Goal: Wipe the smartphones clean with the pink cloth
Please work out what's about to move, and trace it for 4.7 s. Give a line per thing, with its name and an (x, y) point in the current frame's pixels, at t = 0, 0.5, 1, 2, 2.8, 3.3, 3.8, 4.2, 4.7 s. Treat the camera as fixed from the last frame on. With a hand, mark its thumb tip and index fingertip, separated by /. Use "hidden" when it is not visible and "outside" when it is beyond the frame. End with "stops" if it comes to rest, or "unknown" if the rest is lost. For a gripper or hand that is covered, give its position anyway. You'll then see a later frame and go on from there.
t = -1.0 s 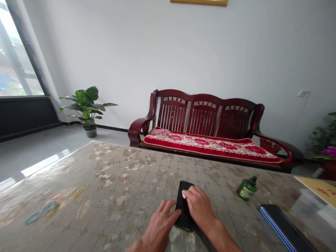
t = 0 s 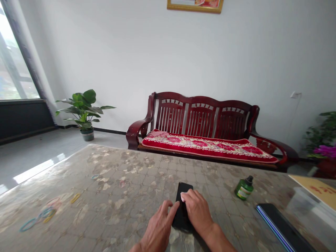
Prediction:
small pink cloth: (183, 196) (183, 196) (183, 196) (185, 186) (179, 198) (178, 200) (187, 194) (190, 205) (190, 211)
left hand: (163, 226)/(179, 204) (165, 219)/(177, 204) (174, 221)/(176, 226) (178, 228)/(183, 229) (180, 232)/(185, 229) (181, 232)/(184, 231) (180, 232)/(187, 230) (182, 230)/(187, 232) (178, 205)/(197, 202)
right hand: (186, 198)/(183, 201) (186, 198)/(183, 202) (188, 198)/(183, 202) (181, 193)/(182, 185) (183, 199)/(180, 204) (183, 201)/(180, 207) (185, 199)/(185, 195) (194, 210)/(188, 214) (193, 213)/(187, 215)

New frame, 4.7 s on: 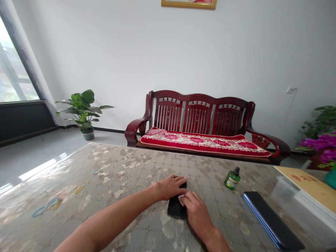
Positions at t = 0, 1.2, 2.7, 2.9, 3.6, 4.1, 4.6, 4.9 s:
smartphone with black screen and silver back: (178, 200) (178, 203) (179, 205) (179, 204) (179, 202) (171, 196) (172, 194) (173, 191)
small pink cloth: (182, 200) (183, 190) (174, 182) (174, 193) (185, 183) (180, 185) (188, 180) (164, 191)
left hand: (172, 195)/(189, 192) (172, 228)/(177, 208) (175, 228)/(178, 209) (174, 227)/(178, 208) (181, 229)/(181, 205) (164, 203)/(168, 201) (163, 201)/(166, 200) (163, 197)/(166, 198)
right hand: (184, 201)/(179, 202) (186, 193)/(181, 197) (176, 182)/(172, 186) (179, 194)/(174, 199) (185, 183)/(183, 186) (183, 186)/(177, 184) (193, 184)/(185, 179) (168, 196)/(160, 190)

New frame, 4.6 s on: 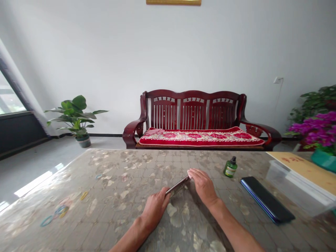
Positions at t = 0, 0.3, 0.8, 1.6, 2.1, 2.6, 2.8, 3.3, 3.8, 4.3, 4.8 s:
smartphone with black screen and silver back: (176, 188) (176, 185) (176, 185) (175, 186) (179, 186) (178, 190) (177, 191) (177, 191) (179, 188) (180, 186) (184, 185)
small pink cloth: (190, 174) (168, 185) (166, 185) (188, 170) (191, 171) (174, 172) (171, 178) (172, 177) (185, 169) (188, 171) (173, 182)
left hand: (167, 195)/(171, 194) (167, 192)/(170, 192) (167, 191)/(170, 192) (166, 192)/(169, 193) (169, 194)/(169, 196) (179, 187)/(180, 185) (179, 185)/(177, 186) (178, 184)/(177, 184) (178, 178)/(178, 176) (177, 178)/(176, 177) (172, 186)/(172, 189)
right hand: (195, 176)/(187, 173) (172, 189)/(164, 185) (171, 189)/(164, 184) (190, 172)/(185, 169) (193, 171)/(189, 170) (177, 175)/(171, 171) (176, 180)/(167, 176) (179, 179)/(169, 172) (190, 173)/(183, 167) (187, 174)/(185, 169) (176, 183)/(170, 177)

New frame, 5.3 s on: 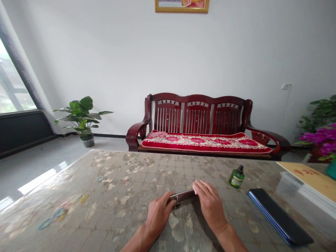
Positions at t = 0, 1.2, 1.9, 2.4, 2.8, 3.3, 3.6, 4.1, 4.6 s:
smartphone with black screen and silver back: (185, 197) (184, 196) (185, 196) (186, 195) (186, 194) (187, 202) (188, 206) (191, 209) (191, 209)
small pink cloth: (195, 189) (195, 186) (193, 187) (199, 183) (203, 185) (201, 181) (192, 180) (188, 181) (190, 182)
left hand: (172, 201)/(175, 198) (171, 202)/(175, 198) (173, 201)/(177, 198) (172, 201)/(175, 199) (172, 200)/(175, 198) (177, 210)/(183, 196) (188, 230)/(191, 213) (188, 235)/(188, 214) (192, 234)/(190, 217)
right hand: (199, 192)/(193, 185) (200, 190)/(193, 183) (197, 190)/(190, 184) (201, 185)/(197, 180) (201, 186)/(199, 184) (201, 183)/(197, 180) (194, 182)/(189, 180) (190, 183)/(186, 180) (191, 182)/(187, 182)

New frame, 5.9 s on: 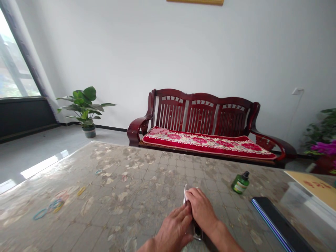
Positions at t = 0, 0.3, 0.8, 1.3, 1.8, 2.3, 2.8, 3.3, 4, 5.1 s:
small pink cloth: (186, 194) (187, 191) (189, 190) (192, 188) (195, 189) (194, 199) (187, 200) (185, 199) (184, 195) (190, 196)
left hand: (192, 238)/(196, 218) (193, 239)/(196, 217) (190, 238)/(196, 215) (191, 238)/(193, 220) (192, 238)/(194, 219) (192, 234)/(197, 215) (196, 238)/(198, 216) (198, 241)/(195, 225) (196, 235)/(192, 228) (194, 234)/(195, 223)
right hand: (191, 199)/(185, 201) (190, 194)/(184, 195) (193, 192)/(188, 194) (196, 190)/(192, 195) (198, 192)/(194, 195) (199, 203)/(192, 206) (191, 202)/(187, 207) (189, 201)/(185, 206) (189, 197)/(185, 201) (195, 198)/(190, 203)

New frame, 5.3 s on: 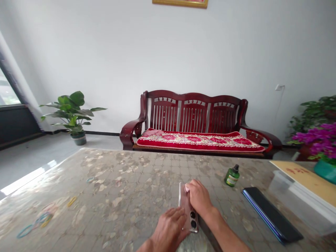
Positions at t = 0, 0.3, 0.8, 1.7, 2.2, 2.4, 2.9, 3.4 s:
smartphone with black screen and silver back: (188, 206) (188, 206) (186, 204) (184, 202) (179, 204) (184, 214) stops
small pink cloth: (187, 188) (189, 195) (191, 204) (195, 197) (191, 194) (189, 194) (184, 200) (184, 200)
left hand: (191, 230)/(188, 222) (189, 227)/(189, 221) (188, 224)/(188, 224) (170, 203)/(181, 190) (174, 230)/(175, 203) (179, 247)/(184, 218) (182, 237)/(189, 218) (181, 237)/(189, 213)
right hand: (191, 190)/(187, 196) (194, 197)/(189, 202) (196, 207)/(191, 213) (200, 200)/(192, 198) (195, 197)/(189, 195) (194, 196)/(187, 194) (188, 202)/(182, 203) (189, 203)/(183, 205)

